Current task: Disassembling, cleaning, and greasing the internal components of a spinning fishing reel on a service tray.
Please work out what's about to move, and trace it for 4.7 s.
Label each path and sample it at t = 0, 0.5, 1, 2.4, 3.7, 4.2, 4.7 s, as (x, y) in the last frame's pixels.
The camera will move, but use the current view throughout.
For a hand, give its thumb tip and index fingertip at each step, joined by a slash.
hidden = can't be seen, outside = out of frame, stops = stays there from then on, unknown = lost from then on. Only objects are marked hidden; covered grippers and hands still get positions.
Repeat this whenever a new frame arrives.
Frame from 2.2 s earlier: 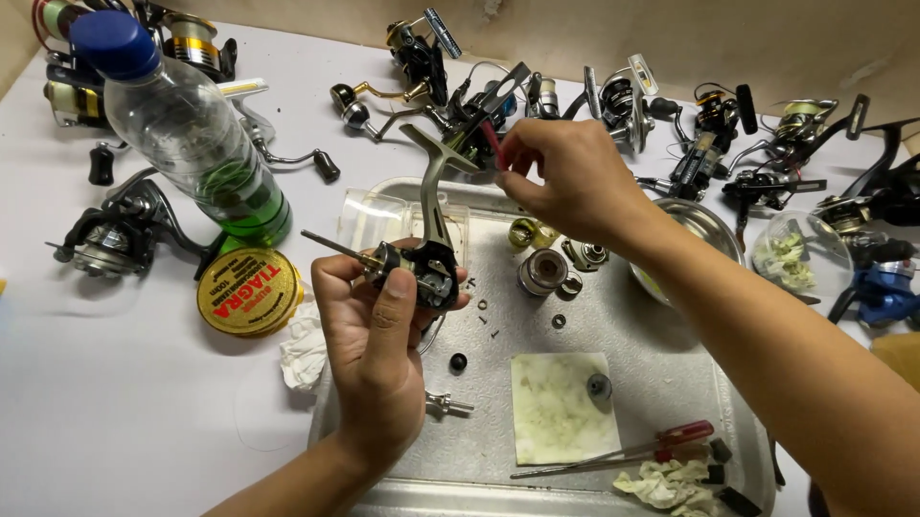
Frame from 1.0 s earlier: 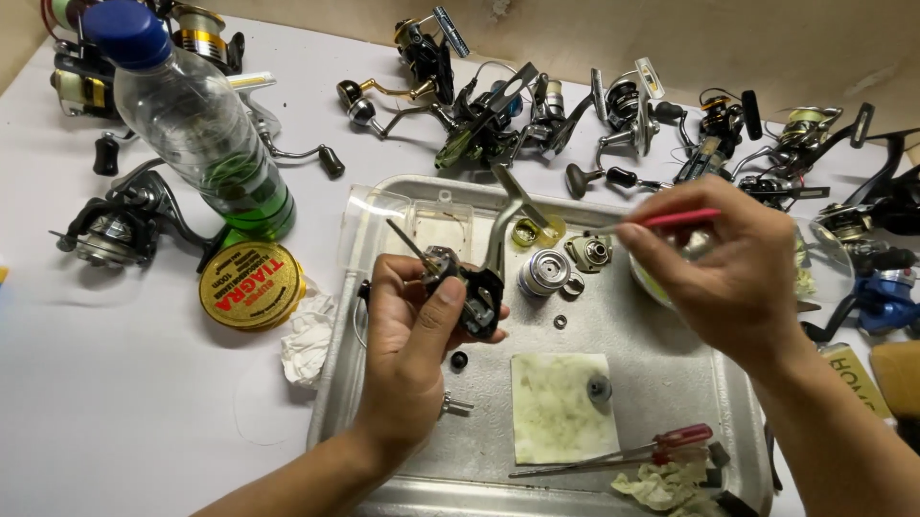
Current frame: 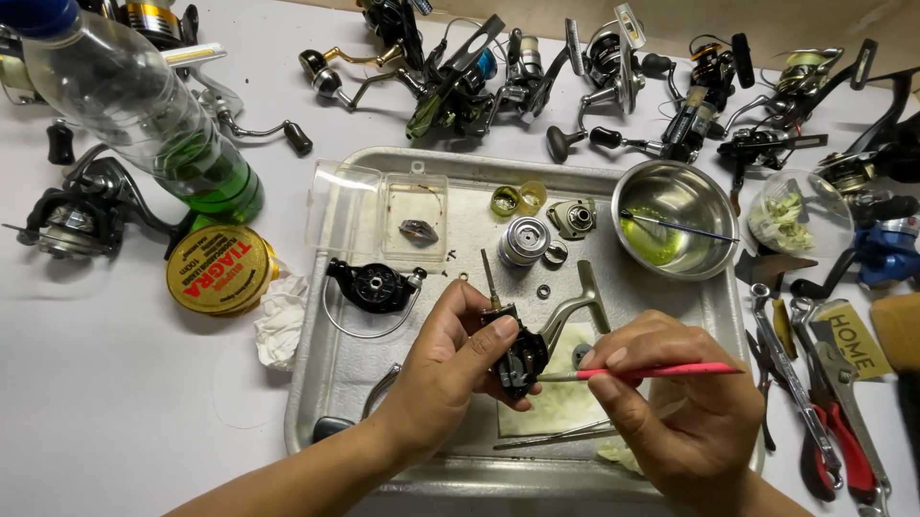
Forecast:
pink-handled brush: (632, 373) (608, 379) (618, 386) (618, 377) (618, 381) (608, 396) (619, 386)
right hand: (597, 379)/(614, 364) (570, 376)/(588, 376) (581, 378)/(598, 377) (579, 372)/(596, 372) (577, 374)/(596, 374) (564, 383)/(584, 391) (578, 367)/(593, 374)

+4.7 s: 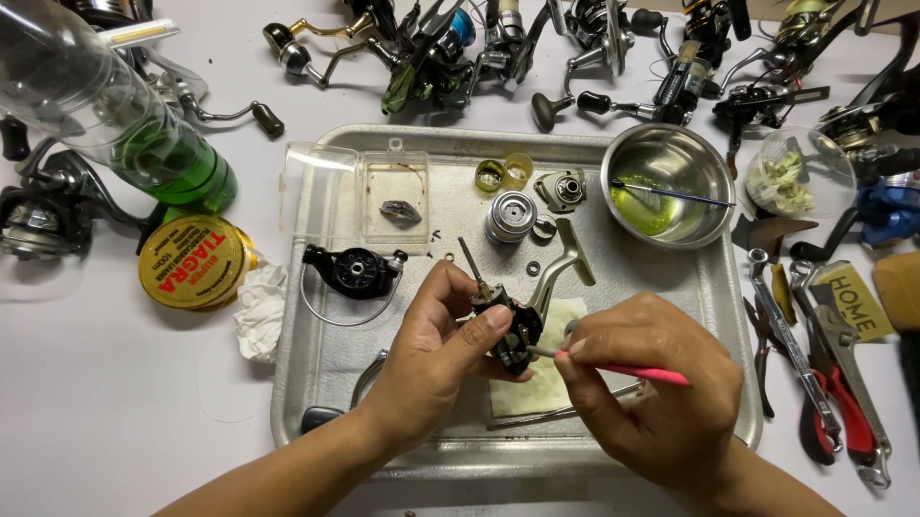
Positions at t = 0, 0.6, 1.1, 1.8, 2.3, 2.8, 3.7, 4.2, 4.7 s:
pink-handled brush: (604, 365) (598, 372) (601, 367) (625, 357) (608, 358) (620, 344) (625, 325) (618, 328) (607, 354)
right hand: (561, 347)/(576, 354) (553, 363)/(572, 365) (557, 357)/(576, 359) (580, 344)/(602, 346) (565, 351)/(582, 353) (579, 343)/(596, 341) (581, 332)/(603, 320) (589, 344)/(606, 321) (567, 358)/(580, 357)

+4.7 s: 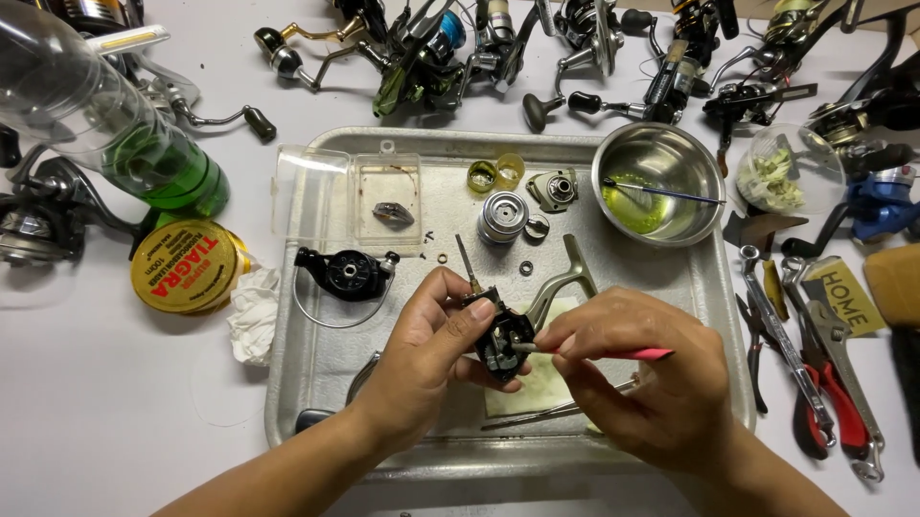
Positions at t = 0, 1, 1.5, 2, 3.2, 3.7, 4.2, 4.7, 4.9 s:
open black reel body with silver foot: (509, 337) (510, 333) (507, 331) (494, 306) (495, 376) (580, 398) (613, 393) (711, 382) (711, 382)
pink-handled brush: (594, 352) (578, 364) (593, 374) (700, 308) (828, 205) (785, 252) (769, 285) (780, 302) (783, 301)
left hand: (488, 307)/(474, 310) (490, 310)/(476, 312) (489, 308)/(470, 303) (461, 290)/(447, 280) (491, 332)/(479, 321) (525, 375)/(519, 367) (521, 355)/(496, 341) (571, 347)/(567, 320) (579, 354)/(567, 325)
right hand: (554, 356)/(567, 355) (539, 365)/(553, 360) (549, 368)/(560, 375) (665, 306)/(705, 300) (780, 207)/(822, 182) (742, 249)/(775, 237) (728, 281)/(758, 274) (735, 293)/(765, 289) (739, 292)/(766, 288)

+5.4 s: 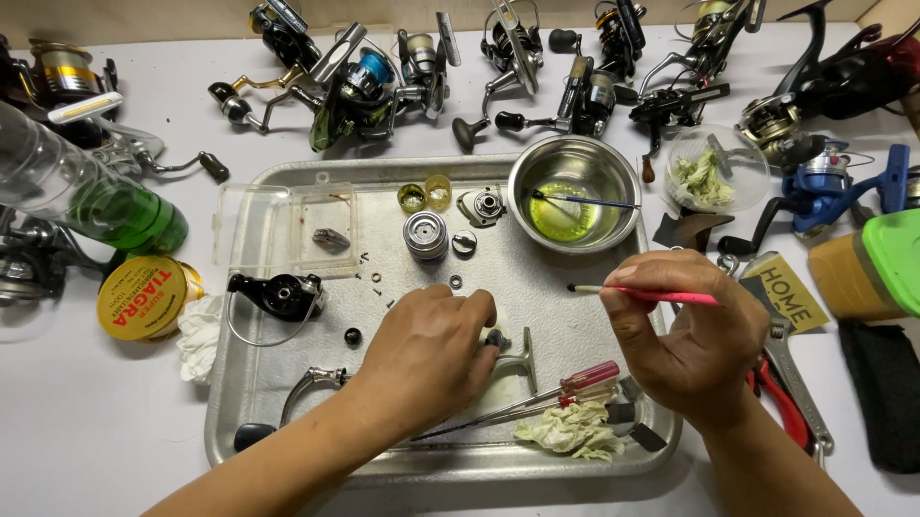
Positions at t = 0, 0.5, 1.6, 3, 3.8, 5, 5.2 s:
pink-handled brush: (643, 294) (637, 286) (418, 161) (514, 175) (553, 315) (518, 353) (531, 339)
grey drive gear with shaft: (493, 340) (496, 335) (447, 337) (443, 315) (447, 327) stops
left hand: (491, 350)/(473, 336) (486, 330)/(470, 340) (433, 333)/(440, 328) (426, 311)/(437, 317) (431, 324)/(437, 328) stops
right hand: (607, 290)/(628, 282) (604, 281)/(623, 273) (404, 183)/(402, 174) (504, 185)/(510, 170) (543, 311)/(558, 306) (495, 346)/(513, 342) (513, 337)/(531, 329)

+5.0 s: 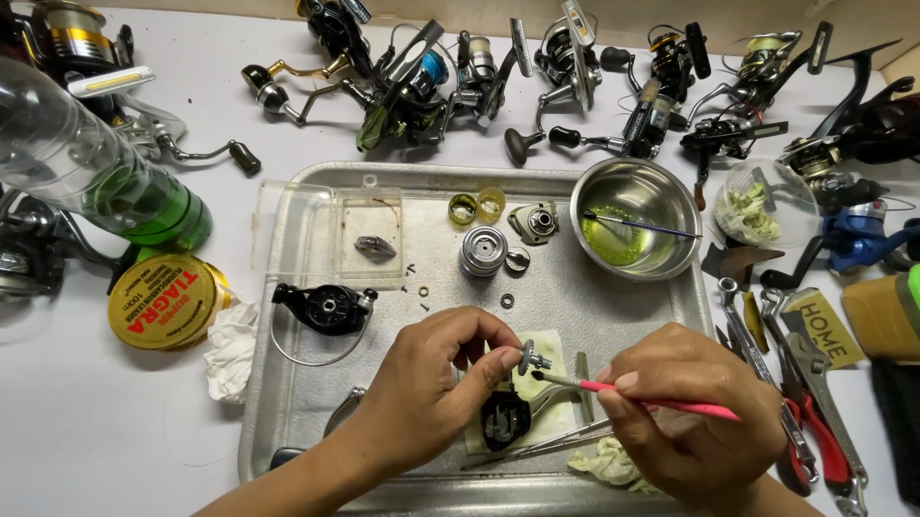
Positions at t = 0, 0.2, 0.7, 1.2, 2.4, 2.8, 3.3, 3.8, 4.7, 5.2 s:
pink-handled brush: (632, 395) (646, 381) (653, 310) (476, 159) (632, 344) (630, 335) (615, 347) (630, 358) (635, 359) (639, 359)
grey drive gear with shaft: (529, 358) (530, 359) (520, 348) (512, 339) (505, 339) (504, 340) (505, 341) (514, 347) (520, 352) (521, 353)
left hand: (514, 351)/(513, 357) (517, 355)/(517, 358) (504, 346)/(510, 347) (493, 334)/(499, 338) (495, 321)/(480, 351) (496, 325)/(480, 352) (499, 328)/(482, 353) (499, 337)/(499, 349) (506, 348)/(513, 347) (507, 347)/(513, 347)
right hand: (601, 384)/(629, 383) (622, 376)/(648, 370) (632, 318)/(653, 305) (464, 178)/(462, 158) (622, 345)/(654, 334) (619, 335)/(653, 328) (599, 347)/(632, 340) (615, 361)/(646, 350) (629, 366)/(649, 354) (630, 365)/(653, 355)

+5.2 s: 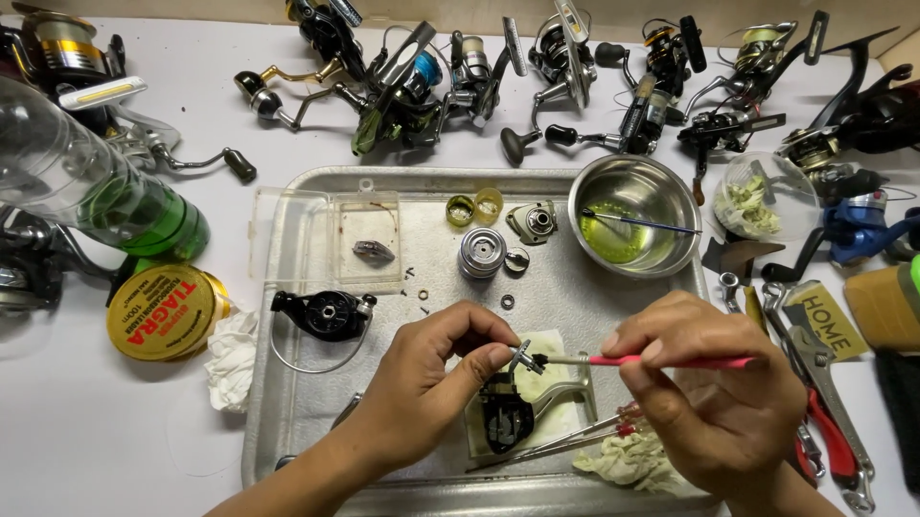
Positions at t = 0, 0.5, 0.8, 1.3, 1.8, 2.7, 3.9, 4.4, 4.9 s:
pink-handled brush: (640, 360) (625, 412) (629, 382) (600, 416) (628, 355) (626, 365) (632, 399) (632, 407) (672, 360)
grey drive gear with shaft: (522, 356) (518, 349) (519, 352) (510, 344) (506, 362) (518, 395) (517, 361) (517, 356) (515, 347)
left hand: (508, 351)/(514, 350) (504, 345)/(504, 352) (507, 345)/(505, 355) (495, 343)/(494, 339) (493, 359)/(490, 351) (507, 386)/(504, 379) (503, 363)/(493, 361) (504, 359)/(492, 358) (499, 352)/(494, 345)
right hand: (631, 366)/(654, 357) (598, 407)/(620, 410) (603, 382)/(631, 385) (598, 430)/(636, 439) (647, 353)/(656, 339) (642, 367)/(655, 351) (616, 393)/(641, 396) (613, 400)/(636, 404) (659, 360)/(697, 356)

